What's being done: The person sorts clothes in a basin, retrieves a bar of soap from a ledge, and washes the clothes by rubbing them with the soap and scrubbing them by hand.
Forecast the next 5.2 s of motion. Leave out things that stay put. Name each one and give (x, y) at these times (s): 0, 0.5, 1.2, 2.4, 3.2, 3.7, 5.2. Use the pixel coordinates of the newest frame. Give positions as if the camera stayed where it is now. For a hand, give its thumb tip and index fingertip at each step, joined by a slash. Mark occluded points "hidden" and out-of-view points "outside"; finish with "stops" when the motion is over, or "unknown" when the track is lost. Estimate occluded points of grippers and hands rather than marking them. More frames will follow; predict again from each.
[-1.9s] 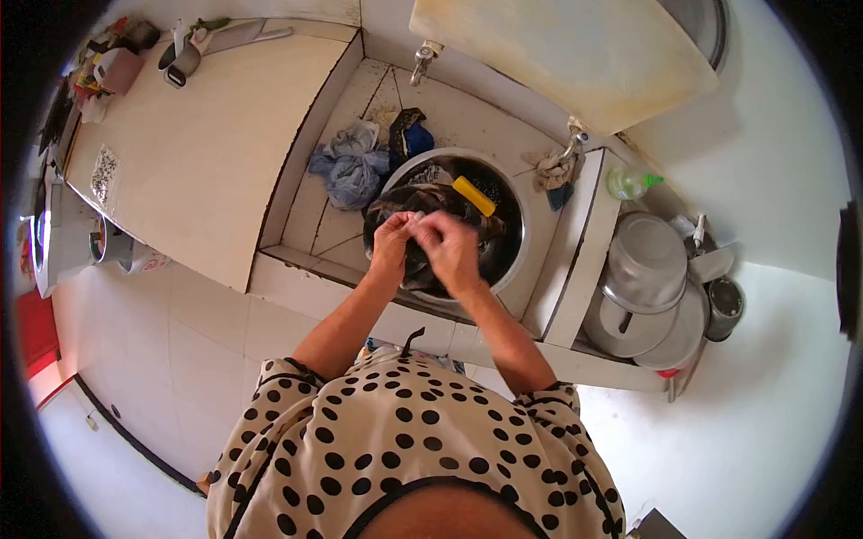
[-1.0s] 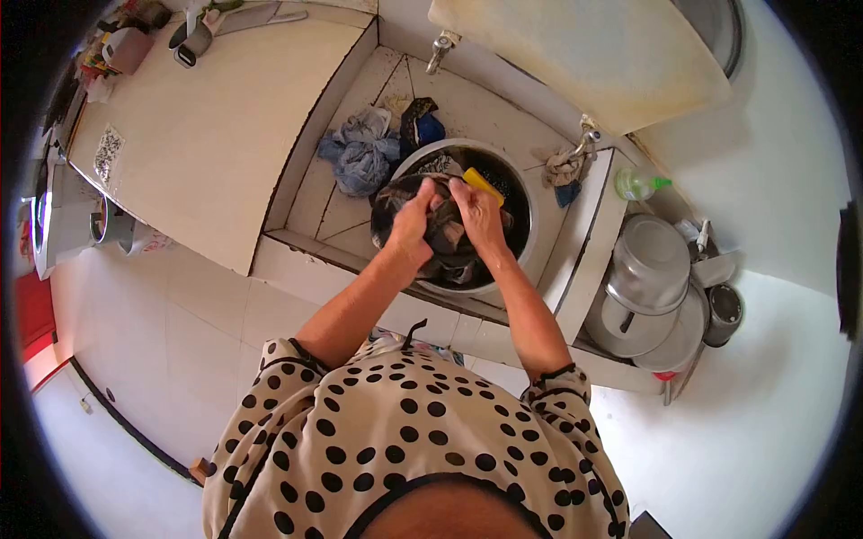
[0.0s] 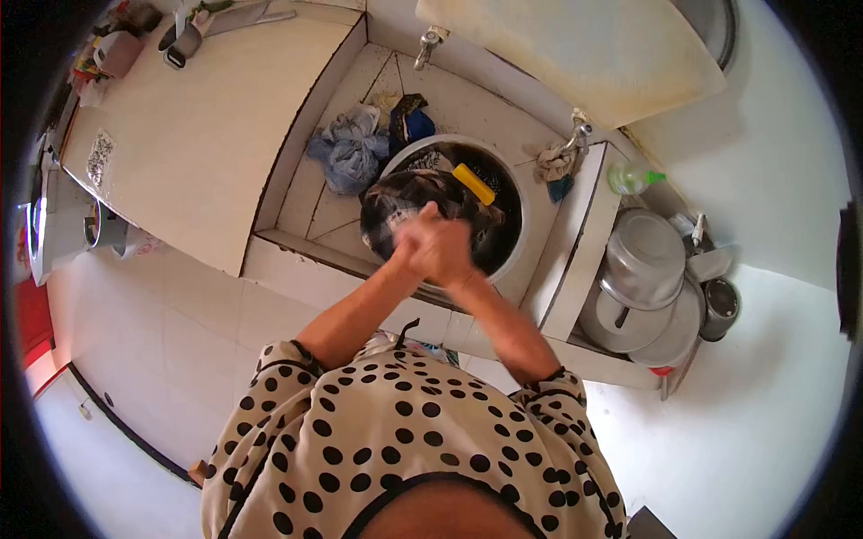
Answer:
dark plaid garment: (425, 216) (423, 213) (440, 238) (440, 222) (560, 287) (477, 200) (413, 235)
yellow bar of soap: (473, 185) (473, 185) (473, 185) (473, 185) (473, 185) (473, 185) (469, 219)
left hand: (430, 217)/(441, 221) (423, 223)/(437, 222) (400, 221)/(403, 206) (466, 265)/(470, 249) (467, 261)/(492, 197) (424, 268)/(435, 244) (398, 272)/(385, 238)
right hand: (400, 246)/(404, 239) (401, 236)/(415, 242) (482, 263)/(479, 266) (527, 254)/(533, 240) (703, 378)/(728, 328) (599, 104)/(596, 88) (476, 209)/(471, 211)

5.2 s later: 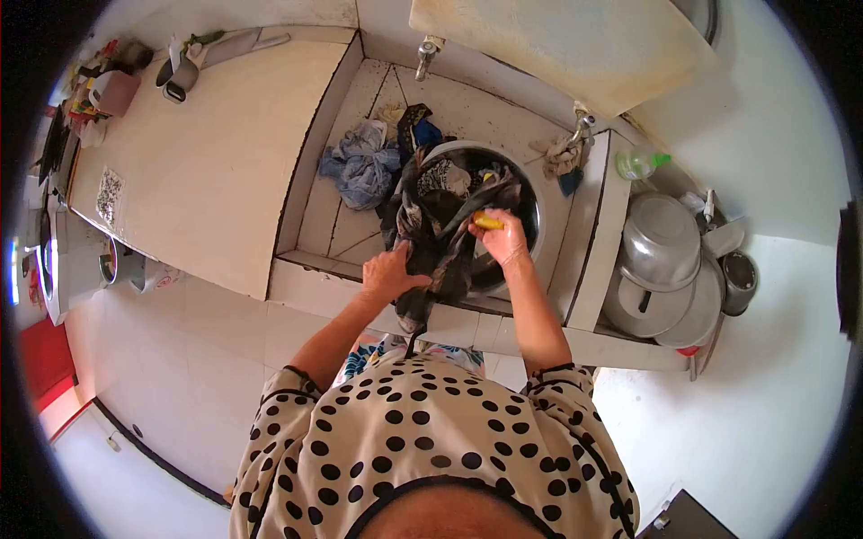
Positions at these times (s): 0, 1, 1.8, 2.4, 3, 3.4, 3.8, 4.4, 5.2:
dark plaid garment: (434, 243) (446, 241) (436, 215) (428, 235) (442, 246) (445, 243) (441, 255) (465, 229) (445, 248)
yellow bar of soap: (488, 221) (484, 249) (480, 246) (494, 234) (510, 221) (453, 197) (423, 210) (492, 224) (470, 208)
left hand: (423, 279)/(407, 248) (426, 278)/(412, 248) (458, 256)/(438, 227) (520, 271)/(524, 245) (423, 277)/(415, 262) (426, 293)/(425, 272) (419, 301)/(410, 278) (451, 249)/(438, 227) (412, 304)/(412, 284)
right hand: (492, 210)/(488, 213) (475, 249)/(474, 247) (471, 247)/(461, 244) (499, 228)/(484, 223) (509, 210)/(506, 201) (458, 207)/(455, 180) (431, 225)/(423, 202) (502, 211)/(489, 215) (476, 227)/(477, 202)

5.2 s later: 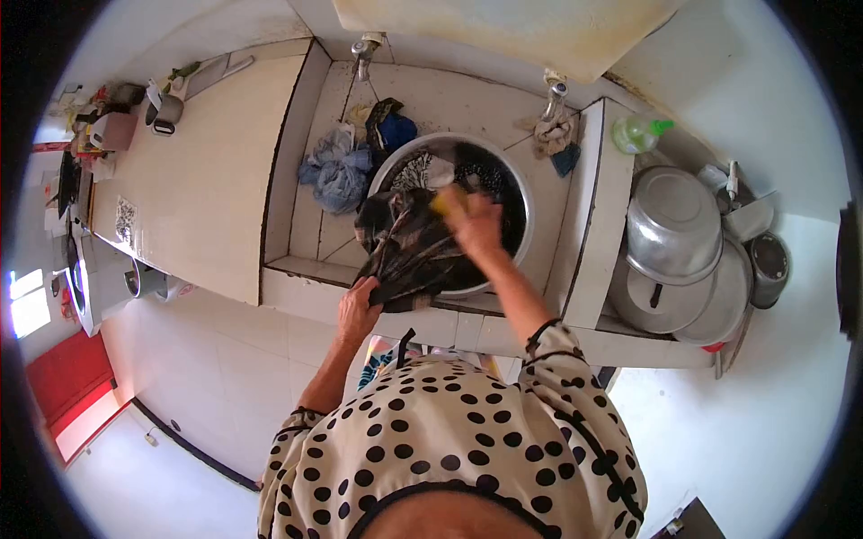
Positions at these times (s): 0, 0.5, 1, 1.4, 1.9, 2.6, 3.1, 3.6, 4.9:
dark plaid garment: (411, 249) (413, 247) (421, 240) (425, 244) (404, 245) (390, 256) (362, 243) (360, 242) (362, 250)
yellow bar of soap: (446, 202) (435, 193) (436, 176) stops
left hand: (379, 308)/(377, 288) (382, 300)/(379, 280) (381, 302)/(376, 275) (382, 300)/(376, 277) (364, 288)/(361, 273) (395, 279)/(384, 222) (380, 214)/(400, 200) (386, 201)/(410, 199) (382, 210)/(404, 208)
right hand: (451, 222)/(447, 195) (438, 208)/(440, 183) (485, 230)/(477, 195) (486, 219)/(474, 201) (461, 245)/(450, 220) (425, 255)/(433, 236) (339, 281)/(334, 269) (375, 187)/(389, 198) (352, 260)/(363, 245)

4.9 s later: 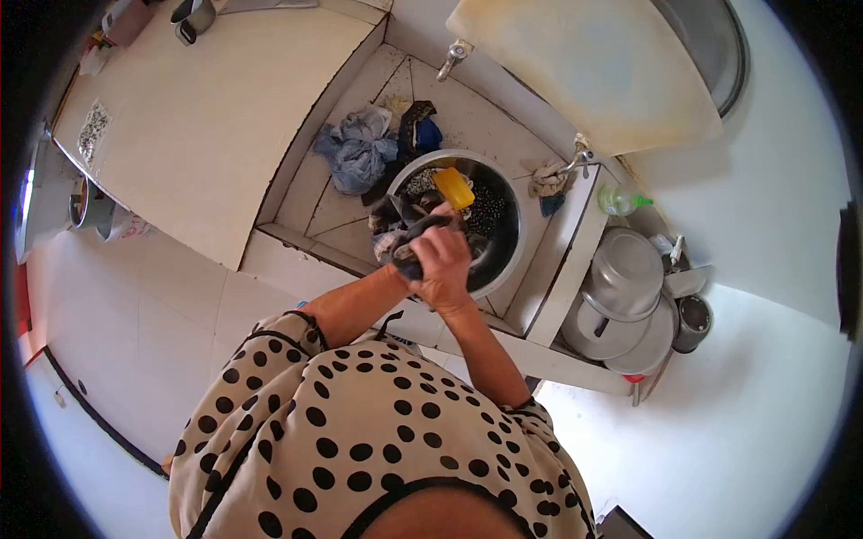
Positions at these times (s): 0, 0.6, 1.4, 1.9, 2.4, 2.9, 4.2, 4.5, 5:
dark plaid garment: (415, 240) (411, 237) (410, 227) (419, 232) (422, 238) (450, 236) (450, 259) (437, 252) (457, 245)
yellow bar of soap: (453, 187) (453, 187) (453, 187) (453, 187) (448, 183) (482, 196) (433, 205) (462, 225) (509, 260)
left hand: (435, 207)/(458, 212) (437, 224)/(445, 230) (441, 213)/(441, 214) (470, 230)/(469, 225) (397, 228)/(399, 203) (428, 285)/(439, 267) (418, 277)/(417, 260) (412, 277)/(415, 260) (425, 226)/(418, 234)
right hand: (415, 247)/(430, 236) (438, 219)/(447, 212) (434, 212)/(442, 214) (473, 217)/(477, 218) (441, 208)/(457, 174) (473, 219)/(487, 189) (434, 217)/(439, 195) (426, 216)/(430, 195) (527, 249)/(522, 243)

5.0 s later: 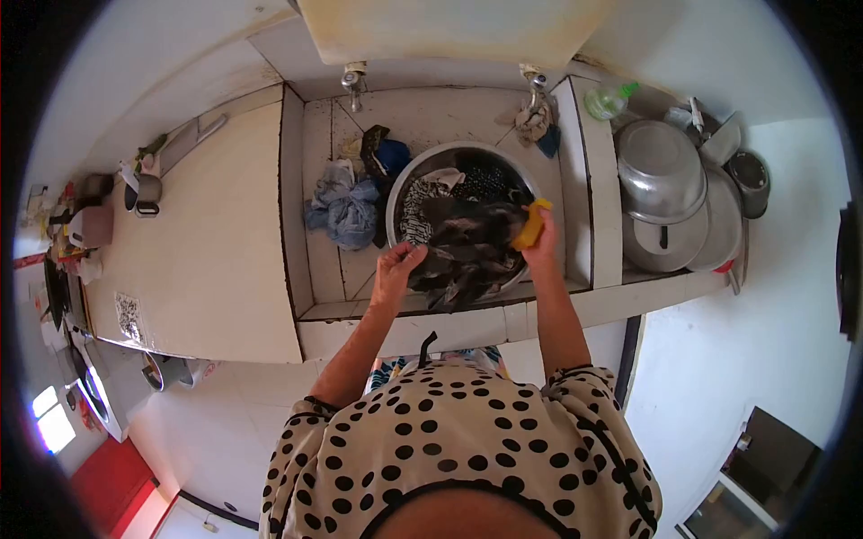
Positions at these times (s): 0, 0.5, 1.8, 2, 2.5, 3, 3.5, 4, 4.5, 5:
dark plaid garment: (467, 245) (453, 258) (469, 241) (460, 244) (442, 231) (453, 255) (459, 265) (449, 262) (450, 260) (466, 255)
yellow bar of soap: (530, 226) (491, 251) (517, 230) (498, 231) (492, 251) (485, 269) (499, 274) (496, 273) (497, 273) (515, 273)
left hand: (422, 250)/(420, 259) (403, 231)/(402, 245) (452, 240)/(449, 229) (440, 242)/(434, 249) (462, 276)/(450, 286) (434, 259)/(442, 264) (438, 255)/(443, 245) (416, 244)/(422, 228) (414, 250)/(420, 235) (437, 261)/(425, 240)
right hand: (539, 207)/(534, 202) (488, 259)/(484, 227) (501, 236)/(489, 222) (486, 240)/(477, 222) (466, 264)/(445, 236) (473, 262)/(470, 239) (487, 274)/(482, 242) (477, 264)/(469, 241) (483, 244)/(482, 231) (511, 251)/(514, 231)

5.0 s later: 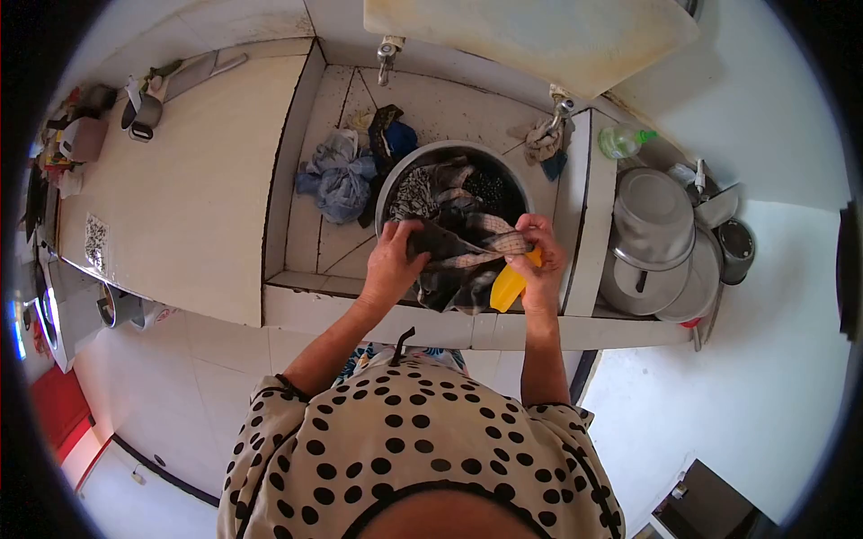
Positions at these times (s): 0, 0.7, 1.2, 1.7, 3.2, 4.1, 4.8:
dark plaid garment: (458, 253) (444, 240) (465, 264) (494, 259) (486, 226) (441, 223) (435, 230)
yellow bar of soap: (512, 282) (484, 299) (509, 311) (576, 317) (582, 266) (457, 280) hidden
left hand: (426, 253)/(419, 230) (456, 293)/(462, 277) (461, 262)/(475, 243) (457, 222)/(461, 212) (437, 262)/(441, 239) (408, 243)/(410, 224) (422, 210)/(449, 206)
right hand: (506, 260)/(514, 241) (469, 286)/(472, 268) (500, 303)/(501, 283) (601, 304)/(598, 278) (603, 211)/(590, 174) (433, 261)/(435, 255) (422, 211)/(428, 192)

